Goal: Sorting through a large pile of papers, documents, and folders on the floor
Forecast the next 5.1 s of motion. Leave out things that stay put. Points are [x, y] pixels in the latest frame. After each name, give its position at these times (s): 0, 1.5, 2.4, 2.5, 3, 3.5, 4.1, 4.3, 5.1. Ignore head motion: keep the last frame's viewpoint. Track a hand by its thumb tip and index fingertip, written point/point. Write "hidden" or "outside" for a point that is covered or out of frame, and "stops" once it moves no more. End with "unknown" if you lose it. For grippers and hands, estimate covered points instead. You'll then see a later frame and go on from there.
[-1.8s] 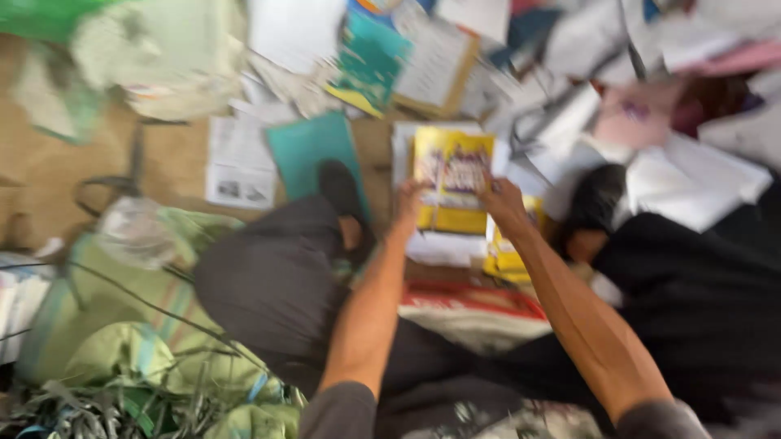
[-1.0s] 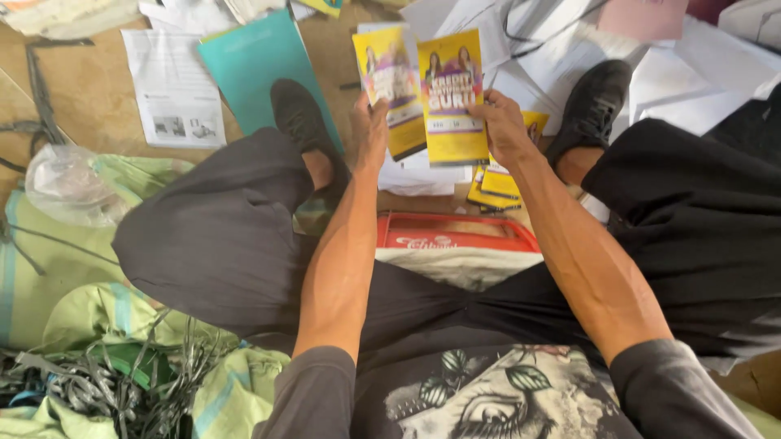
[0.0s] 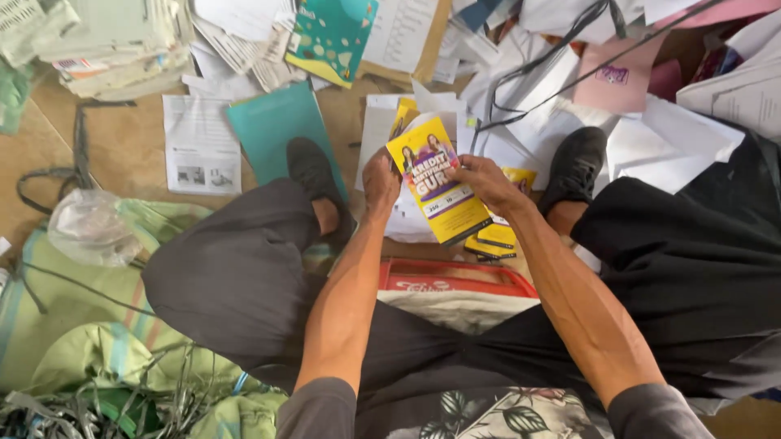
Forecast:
yellow Kredit Guru flyer: [439, 182] [500, 232] [500, 232] [500, 232] [500, 232] [500, 232] hidden hidden hidden
yellow Kredit Guru flyer: [404, 121] [379, 145] [426, 154] [431, 159] [466, 171] [525, 203] [495, 231] stops
white sheet with printed table: hidden [464, 170] [423, 224] [423, 224] [437, 204] [430, 197] [427, 200] [437, 207] [439, 196]
bundle of flyers and white sheets: hidden [391, 156] [391, 156] [391, 156] [391, 156] [391, 156] [391, 156] [391, 156] [404, 141]
left hand: [403, 158]/[401, 158] [370, 144]/[375, 133] [407, 167]/[409, 142] [408, 179]/[415, 145] [413, 167]/[415, 168] [391, 177]/[391, 184] [403, 188]/[406, 191] [400, 193]/[401, 192] [409, 201]/[390, 193]
right hand: [448, 174]/[450, 170] [495, 179]/[497, 173] [439, 149]/[440, 144] [443, 152]/[442, 143] [489, 162]/[487, 160] [526, 192]/[522, 187] [447, 192]/[461, 178] [457, 200]/[466, 188] [458, 201]/[471, 189]

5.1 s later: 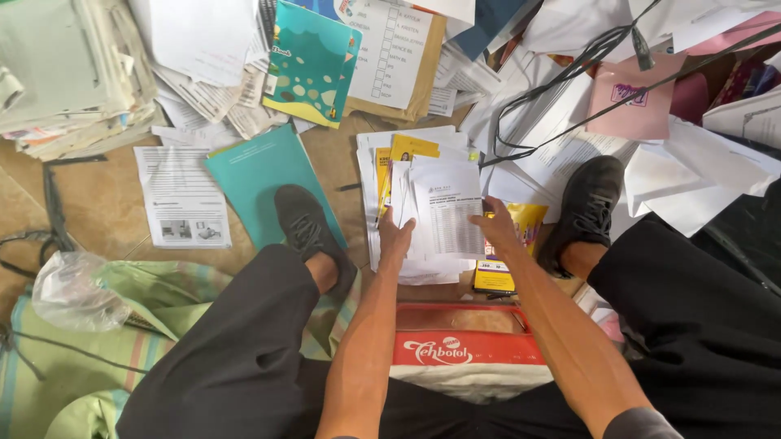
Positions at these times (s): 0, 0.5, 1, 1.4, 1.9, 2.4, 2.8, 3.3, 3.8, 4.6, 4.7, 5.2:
white sheet with printed table: [447, 210] [444, 212] [443, 207] [440, 218] [445, 212] [462, 220] [464, 218] [449, 217] stops
bundle of flyers and white sheets: [400, 177] [408, 175] [407, 170] [402, 181] [391, 200] [406, 214] [375, 207] [389, 210] [450, 229] [420, 306] [410, 307] [255, 347]
yellow Kredit Guru flyer: [408, 165] [407, 173] [407, 175] [406, 180] [403, 176] [413, 199] [363, 172] [369, 163] [437, 170] [424, 206] [414, 204] [293, 215]
white sheet with printed table: hidden hidden hidden hidden hidden hidden [403, 176] [416, 167] [487, 158] hidden hidden hidden
left hand: [414, 221]/[392, 210] [416, 217]/[397, 205] [399, 207]/[380, 199] [399, 212]/[387, 205] [405, 212]/[399, 209] [399, 222]/[394, 217] [342, 197]/[344, 197] [347, 190]/[349, 189] [417, 191]/[408, 181] [415, 209]/[409, 188] [404, 203]/[395, 187] [304, 202]/[306, 194]
right hand: [468, 216]/[482, 199] [463, 215]/[474, 205] [462, 215]/[473, 208] [463, 220]/[472, 211] [461, 222]/[474, 203] [483, 228]/[490, 223] [486, 226]/[492, 218] [458, 184]/[465, 172] [448, 193]/[479, 148] [427, 201]/[453, 159] [414, 194]/[435, 161] [305, 215]/[320, 193]

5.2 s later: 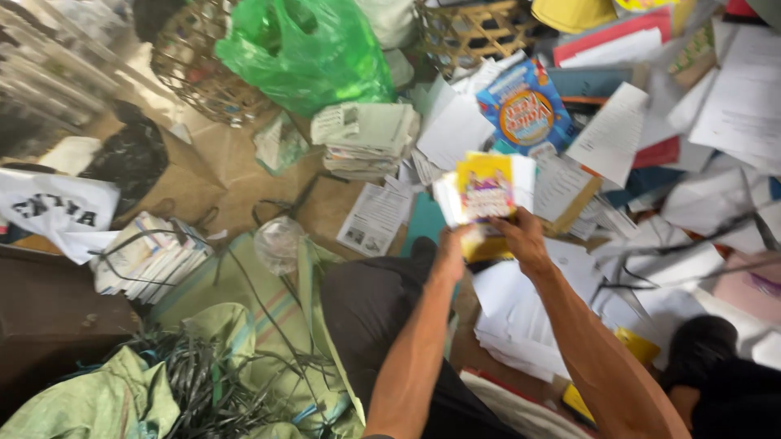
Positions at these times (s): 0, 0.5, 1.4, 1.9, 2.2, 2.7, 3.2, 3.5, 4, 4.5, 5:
bundle of flyers and white sheets: [486, 210] [502, 203] [541, 210] [523, 229] [552, 246] [552, 247] [515, 214] [515, 215] [531, 241] [530, 245] [525, 219]
yellow Kredit Guru flyer: [487, 205] [522, 199] [646, 262] [626, 353] [616, 355] stops
white sheet with printed table: hidden hidden [645, 210] [619, 218] [658, 238] [661, 232] [619, 276] [585, 298] [637, 266] stops
yellow Kredit Guru flyer: hidden hidden hidden hidden hidden [558, 208] [530, 204] [530, 204] [549, 234] [565, 239] [610, 226]
yellow flyer picturing one woman: hidden [475, 182] hidden hidden [530, 211] [523, 216] [494, 190] [492, 189] [514, 215] [518, 219] [522, 199]
left hand: [474, 219]/[473, 220] [492, 205]/[495, 206] [520, 217]/[508, 217] [518, 218]/[495, 222] [540, 240]/[524, 244] [540, 239]/[528, 244] [508, 214]/[498, 223] [508, 212]/[495, 224] [526, 239]/[520, 246] [530, 242]/[525, 246] [519, 223]/[498, 240]
right hand: [482, 217]/[493, 214] [515, 210]/[521, 204] [640, 258]/[645, 268] [642, 328]/[655, 325] [587, 253]/[612, 251] [602, 258]/[613, 252] [617, 300]/[617, 298] [582, 318]/[588, 313] [535, 241]/[554, 242] [561, 245]/[562, 244] [593, 229]/[595, 228]

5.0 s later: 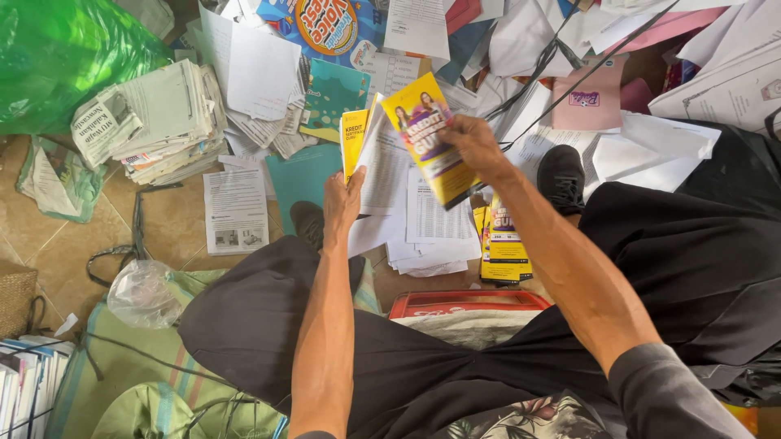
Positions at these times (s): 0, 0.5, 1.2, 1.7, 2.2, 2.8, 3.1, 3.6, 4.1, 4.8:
bundle of flyers and white sheets: [370, 159] [353, 163] [386, 175] [383, 174] [384, 173] [341, 160] [333, 163] [382, 174] [368, 168] [390, 184]
yellow Kredit Guru flyer: [433, 140] [477, 163] [502, 232] [502, 232] [502, 232] [502, 232] [502, 232] [502, 232] [502, 232] hidden
white sheet with printed table: [384, 159] [366, 156] [404, 167] [402, 164] [404, 162] [446, 162] [447, 204] [440, 200] [440, 200] hidden
yellow Kredit Guru flyer: hidden hidden hidden hidden hidden [342, 154] [331, 153] [391, 165] [439, 163] [510, 236]
white sheet with printed table: hidden hidden hidden hidden hidden [377, 143] [365, 143] [374, 153] [381, 162] [408, 177]
yellow flyer picturing one woman: [354, 140] [315, 145] [345, 160] [341, 155] [343, 155] [299, 151] [287, 152] [349, 158] [353, 149] [359, 160]
left hand: [365, 167]/[359, 193] [341, 166]/[336, 182] [377, 175]/[370, 195] [357, 168]/[366, 181] [366, 170]/[374, 175] [341, 166]/[339, 167] [326, 171]/[323, 175] [378, 176]/[376, 176] [365, 173]/[358, 191] [386, 177]/[376, 189]
right hand: [429, 137]/[431, 134] [477, 163]/[478, 161] [422, 168]/[429, 163] [432, 159]/[438, 144] [435, 156]/[440, 149] [477, 160]/[479, 153] [472, 193]/[475, 187] [390, 173]/[412, 156] [441, 166]/[447, 152] [430, 173]/[442, 162]

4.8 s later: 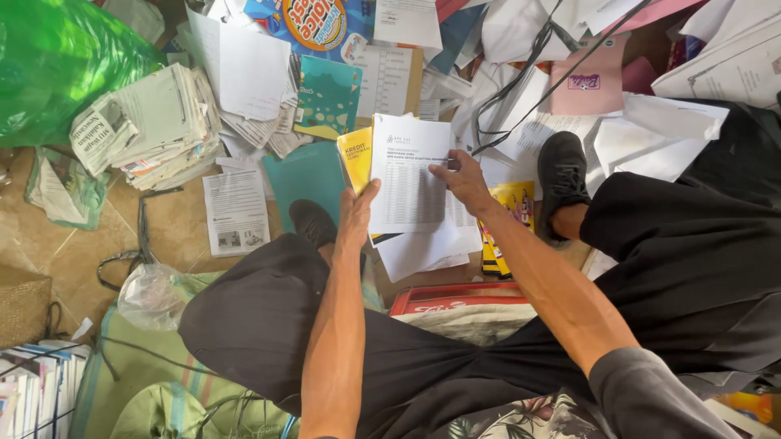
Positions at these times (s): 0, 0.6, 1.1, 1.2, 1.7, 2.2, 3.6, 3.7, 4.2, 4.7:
bundle of flyers and white sheets: [390, 183] [400, 184] [418, 172] [420, 172] [421, 174] [433, 179] [356, 163] [366, 168] [402, 195] [403, 184]
white sheet with printed table: [409, 174] [420, 175] [439, 166] [439, 166] [444, 165] [461, 173] [478, 209] [469, 212] [469, 245] [469, 245]
yellow Kredit Guru flyer: hidden hidden hidden hidden hidden hidden [368, 162] [375, 166] [418, 196] [436, 190]
yellow flyer picturing one woman: [358, 160] [364, 159] [384, 148] [388, 146] [382, 151] [394, 151] [309, 142] [314, 143] [368, 169] [379, 163]
left hand: [385, 177]/[376, 189] [385, 171]/[387, 183] [397, 163]/[405, 170] [400, 161]/[407, 172] [401, 163]/[406, 172] [404, 166]/[421, 166] [344, 161]/[333, 167] [356, 167]/[344, 170] [392, 189]/[388, 187] [394, 185]/[391, 189]
right hand: [432, 169]/[444, 157] [447, 166]/[459, 153] [463, 157]/[475, 146] [462, 157]/[472, 150] [470, 155]/[478, 144] [489, 155]/[504, 133] [501, 198]/[504, 189] [494, 198]/[498, 188] [422, 185]/[438, 162] [442, 175]/[445, 169]

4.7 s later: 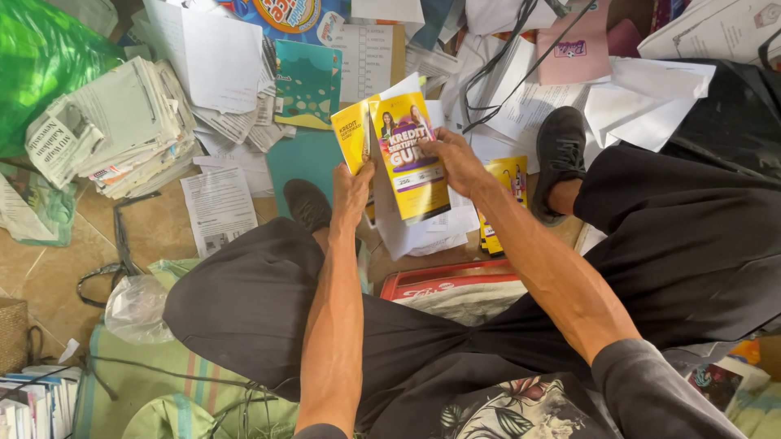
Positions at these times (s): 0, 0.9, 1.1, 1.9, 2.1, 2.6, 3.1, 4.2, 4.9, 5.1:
bundle of flyers and white sheets: [381, 159] [391, 175] [372, 167] [379, 168] [394, 169] [381, 173] [378, 157] [413, 189] [414, 206] [410, 204]
yellow Kredit Guru flyer: [411, 157] [502, 192] [502, 192] [502, 192] [502, 192] [502, 192] hidden hidden hidden hidden
white sheet with printed table: hidden [413, 173] [431, 172] [445, 167] [445, 167] [445, 167] [445, 167] hidden hidden hidden
yellow flyer picturing one woman: [354, 139] [361, 158] [359, 166] [369, 164] [391, 160] [435, 153] [508, 185] [496, 201] stops
stack of white papers: [433, 207] [433, 207] [433, 207] [433, 207] [433, 207] [433, 207] [433, 207] [407, 179] [409, 187] [401, 185]
left hand: [372, 160]/[369, 164] [379, 165]/[371, 177] [364, 160]/[354, 173] [373, 160]/[370, 169] [396, 155]/[367, 165] [363, 161]/[360, 185] [362, 156]/[359, 169] [385, 193]/[365, 187] [392, 205]/[368, 206] [387, 198]/[361, 197]
right hand: [418, 144]/[421, 139] [433, 149]/[454, 136] [455, 154]/[461, 148] [379, 166]/[392, 146] [396, 153]/[403, 155] [436, 144]/[441, 139] [496, 159]/[507, 149] [441, 178]/[446, 172] [441, 196]/[451, 183] [437, 191]/[439, 180]

